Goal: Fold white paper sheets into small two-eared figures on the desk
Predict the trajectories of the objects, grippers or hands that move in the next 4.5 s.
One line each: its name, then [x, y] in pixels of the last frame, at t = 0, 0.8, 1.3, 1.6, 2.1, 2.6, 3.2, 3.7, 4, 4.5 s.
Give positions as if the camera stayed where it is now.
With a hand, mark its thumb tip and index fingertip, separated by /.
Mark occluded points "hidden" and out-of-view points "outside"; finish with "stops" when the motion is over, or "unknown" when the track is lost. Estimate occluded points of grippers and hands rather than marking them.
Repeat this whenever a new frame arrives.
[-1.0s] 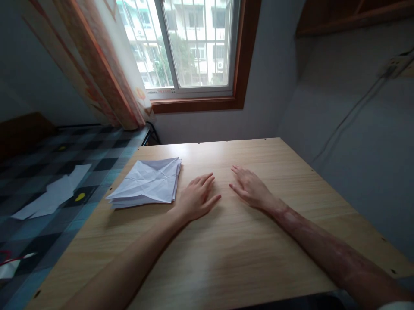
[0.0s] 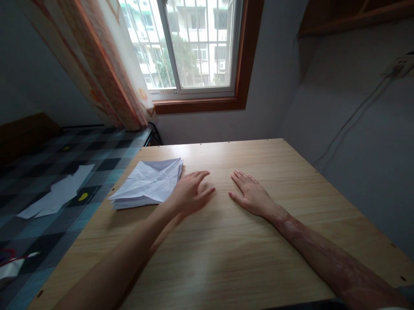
creased white paper sheet: [151, 180] [156, 179] [160, 175] [162, 173] [220, 174] [226, 180] [229, 183] [227, 184] [224, 182] [223, 179]
stack of creased white paper: [149, 185] [152, 184] [153, 180] stops
left hand: [214, 188]/[211, 175] [179, 179]/[167, 179] [166, 175]/[165, 177] [170, 170]/[164, 173] [218, 195]/[225, 193] [218, 195]/[215, 183] [216, 213]/[219, 187] [213, 207]/[220, 188] [213, 198]/[217, 187] [214, 207]/[216, 184]
right hand: [231, 193]/[230, 176] [232, 192]/[231, 177] [232, 192]/[230, 176] [232, 192]/[231, 177] [246, 173]/[245, 166] [244, 181]/[241, 172] [247, 181]/[240, 177] [244, 184]/[239, 175] [239, 193]/[234, 178] [243, 190]/[232, 184]

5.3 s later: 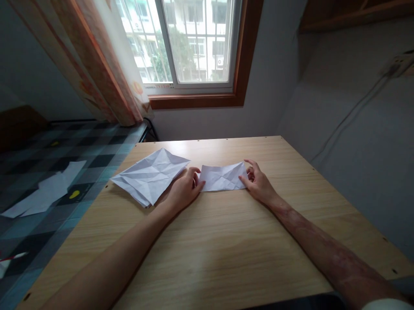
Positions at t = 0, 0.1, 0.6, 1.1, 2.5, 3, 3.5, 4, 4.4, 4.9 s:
creased white paper sheet: [223, 177] [222, 178] [222, 180] [222, 180] [223, 190] [221, 184] stops
left hand: [203, 182]/[200, 176] [203, 183]/[201, 174] [212, 192]/[220, 185] [215, 196]/[215, 180] [209, 189]/[209, 189] [214, 194]/[217, 184] [211, 206]/[218, 184] [207, 188]/[209, 190] [209, 187]/[204, 184] [210, 187]/[216, 181]
right hand: [240, 177]/[243, 161] [241, 178]/[242, 161] [235, 186]/[228, 175] [231, 190]/[229, 174] [234, 183]/[235, 171] [230, 196]/[224, 185] [230, 203]/[223, 183] [231, 192]/[227, 190] [232, 187]/[233, 178] [228, 193]/[220, 183]

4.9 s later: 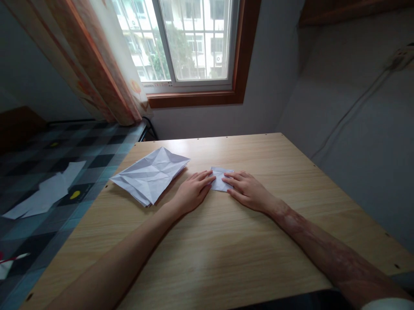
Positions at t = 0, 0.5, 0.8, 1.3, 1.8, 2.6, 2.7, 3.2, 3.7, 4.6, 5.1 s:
left hand: [210, 185]/[217, 179] [208, 185]/[214, 183] [208, 183]/[212, 182] [217, 195]/[217, 175] [217, 195]/[218, 180] [217, 197]/[219, 189] [216, 195]/[218, 191] [210, 189]/[212, 190] [206, 187]/[208, 188] [203, 182]/[203, 175] [213, 191]/[220, 189]
right hand: [229, 191]/[221, 181] [229, 191]/[226, 184] [229, 194]/[224, 190] [230, 192]/[222, 186] [230, 191]/[222, 183] [231, 189]/[227, 174] [232, 188]/[228, 176] [229, 192]/[231, 164] [233, 185]/[237, 164] [233, 186]/[230, 175] [232, 186]/[236, 169]

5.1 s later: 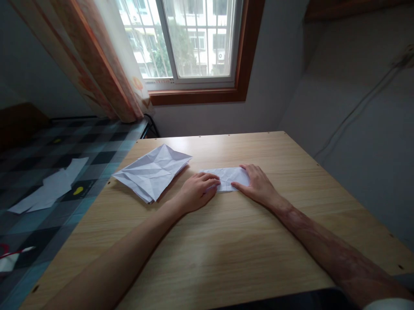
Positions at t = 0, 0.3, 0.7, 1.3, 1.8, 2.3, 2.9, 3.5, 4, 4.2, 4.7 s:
creased white paper sheet: [226, 179] [224, 180] [222, 180] [228, 180] [227, 180] [226, 187] [220, 180] [221, 176] [218, 176] [218, 180] [225, 181]
left hand: [215, 189]/[222, 186] [212, 184]/[212, 174] [207, 181]/[204, 162] [216, 190]/[226, 184] [214, 186]/[222, 183] [226, 208]/[223, 181] [214, 192]/[228, 184] [209, 179]/[212, 176] [208, 179]/[203, 184] [208, 178]/[200, 182] [219, 196]/[225, 179]
right hand: [233, 183]/[237, 167] [233, 185]/[236, 168] [231, 186]/[236, 168] [231, 186]/[235, 169] [232, 186]/[232, 170] [240, 184]/[231, 174] [233, 187]/[229, 178] [238, 175]/[235, 178] [234, 182]/[232, 173] [235, 181]/[230, 175] [233, 183]/[226, 176]

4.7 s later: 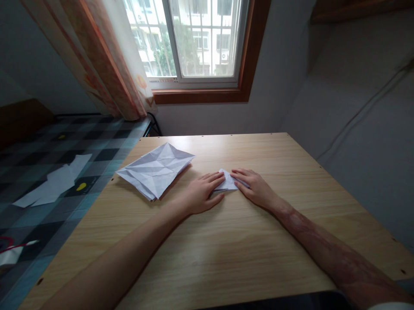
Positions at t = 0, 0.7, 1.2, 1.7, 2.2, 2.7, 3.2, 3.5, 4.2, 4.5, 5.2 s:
creased white paper sheet: [227, 181] [224, 181] [220, 180] [221, 180] [223, 175] [218, 173] [217, 175] [217, 176] [214, 176] stops
left hand: [221, 195]/[228, 179] [220, 188]/[226, 184] [217, 184]/[219, 179] unknown
right hand: [236, 183]/[228, 175] [232, 186]/[227, 183] [223, 181]/[221, 182] [228, 173]/[227, 173] [236, 171]/[228, 167] [234, 173]/[225, 167] [229, 172]/[225, 172] [231, 182]/[220, 175] [224, 183]/[218, 177] stops

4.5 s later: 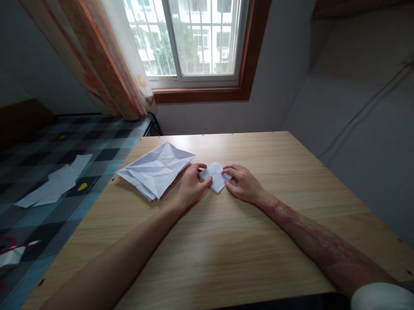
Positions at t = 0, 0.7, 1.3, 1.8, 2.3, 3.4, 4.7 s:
creased white paper sheet: [216, 177] [214, 178] [215, 179] [222, 183] [220, 183] stops
left hand: [210, 178]/[208, 169] [208, 176]/[207, 165] [211, 177]/[209, 165] [217, 184]/[218, 183] [213, 179]/[214, 178] [212, 180]/[215, 172] [212, 178]/[217, 174]
right hand: [227, 182]/[221, 176] [225, 181]/[221, 175] [226, 178]/[230, 182] [226, 178]/[230, 177] [227, 179]/[218, 172] stops

